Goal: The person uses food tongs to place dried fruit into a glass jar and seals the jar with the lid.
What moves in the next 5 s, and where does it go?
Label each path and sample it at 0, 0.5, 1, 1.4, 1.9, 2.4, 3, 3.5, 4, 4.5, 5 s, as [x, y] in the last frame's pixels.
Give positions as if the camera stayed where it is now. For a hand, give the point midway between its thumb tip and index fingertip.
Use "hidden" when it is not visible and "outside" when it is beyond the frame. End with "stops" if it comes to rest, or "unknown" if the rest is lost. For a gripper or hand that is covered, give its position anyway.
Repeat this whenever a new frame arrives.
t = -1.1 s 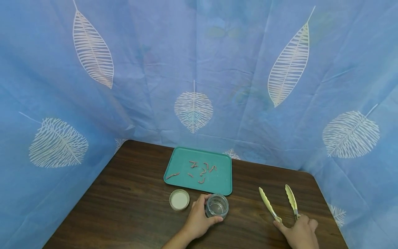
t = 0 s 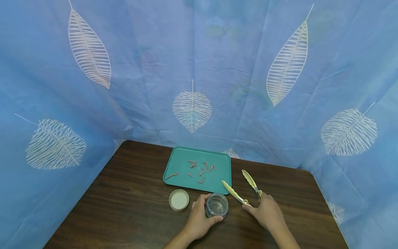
yellow-tipped metal food tongs: [252, 198] [237, 195] [229, 190] [225, 188] [225, 188] [226, 189] [236, 192] [244, 198] [251, 206] [251, 216] [253, 215]
hooked pink dried fruit strip: [202, 181] [202, 181] [202, 181] [202, 181] [202, 181] [204, 180] [214, 180] [219, 182] [224, 186] [216, 207] hidden
right hand: [256, 200] [243, 198] [234, 192] [231, 190] [230, 191] [231, 191] [242, 195] [249, 201] [256, 209] [256, 220] [257, 219]

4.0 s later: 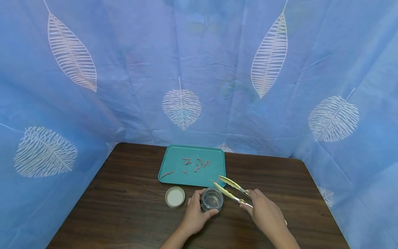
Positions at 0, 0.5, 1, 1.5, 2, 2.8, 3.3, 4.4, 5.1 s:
yellow-tipped metal food tongs: [244, 197] [244, 207] [246, 206] [247, 200] [245, 193] [231, 181] [227, 180] [223, 176] [223, 176]
hooked pink dried fruit strip: [218, 180] [211, 201] hidden hidden hidden hidden hidden hidden hidden
right hand: [249, 200] [249, 210] [250, 209] [253, 202] [252, 196] [238, 185] [235, 182] [230, 179] [231, 179]

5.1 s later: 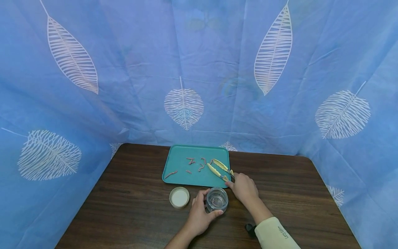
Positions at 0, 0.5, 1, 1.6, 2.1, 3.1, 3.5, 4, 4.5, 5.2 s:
yellow-tipped metal food tongs: [228, 176] [229, 176] [229, 177] [229, 176] [231, 177] [242, 190] [246, 197] [245, 207] [248, 212] [247, 204]
forked pink dried fruit clump: [210, 163] [211, 163] [213, 163] [215, 163] [215, 164] hidden hidden hidden [218, 192] [218, 200]
right hand: [235, 179] [236, 179] [237, 180] [237, 181] [238, 182] [248, 195] [252, 202] [253, 211] [256, 216] [255, 208]

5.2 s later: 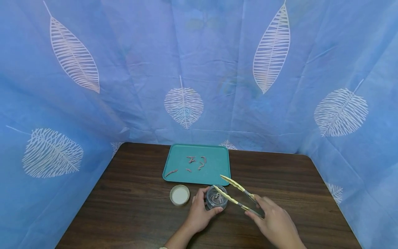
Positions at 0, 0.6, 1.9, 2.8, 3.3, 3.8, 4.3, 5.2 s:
yellow-tipped metal food tongs: [247, 201] [241, 191] [226, 174] [220, 175] [220, 176] [221, 176] [226, 178] [240, 192]
curved pink dried fruit strip: [201, 167] [201, 167] [201, 167] [201, 167] [200, 167] [201, 166] [205, 165] [217, 174]
right hand: [254, 205] [248, 194] [233, 177] [228, 178] [227, 178] [228, 179] [233, 181] [248, 196]

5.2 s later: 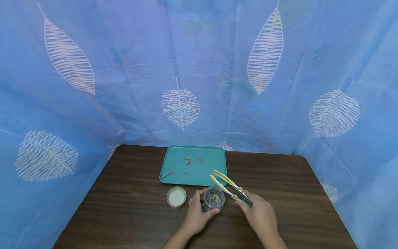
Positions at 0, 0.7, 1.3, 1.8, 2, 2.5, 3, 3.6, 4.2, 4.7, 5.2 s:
yellow-tipped metal food tongs: [236, 193] [241, 206] [242, 210] [237, 201] [234, 198] [228, 190] [219, 181] [212, 175] [207, 175] stops
curved pink dried fruit strip: [213, 175] [214, 187] hidden hidden hidden hidden hidden hidden hidden hidden hidden
right hand: [244, 197] [248, 209] [249, 214] [244, 205] [241, 201] [235, 193] [228, 184] [219, 177] [214, 177] stops

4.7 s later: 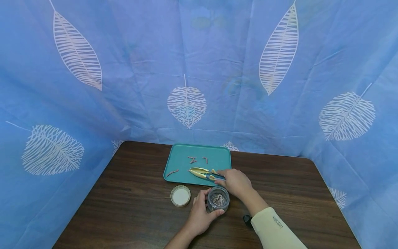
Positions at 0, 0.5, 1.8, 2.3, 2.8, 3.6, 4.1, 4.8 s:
yellow-tipped metal food tongs: [212, 175] [214, 175] [237, 190] [247, 203] [250, 210] [252, 205] [247, 195] [225, 178]
short pink dried fruit piece: [190, 170] [191, 170] [212, 173] [218, 181] [219, 190] hidden hidden hidden
right hand: [219, 177] [221, 178] [246, 194] [255, 208] [258, 216] [260, 210] [254, 199] [234, 183]

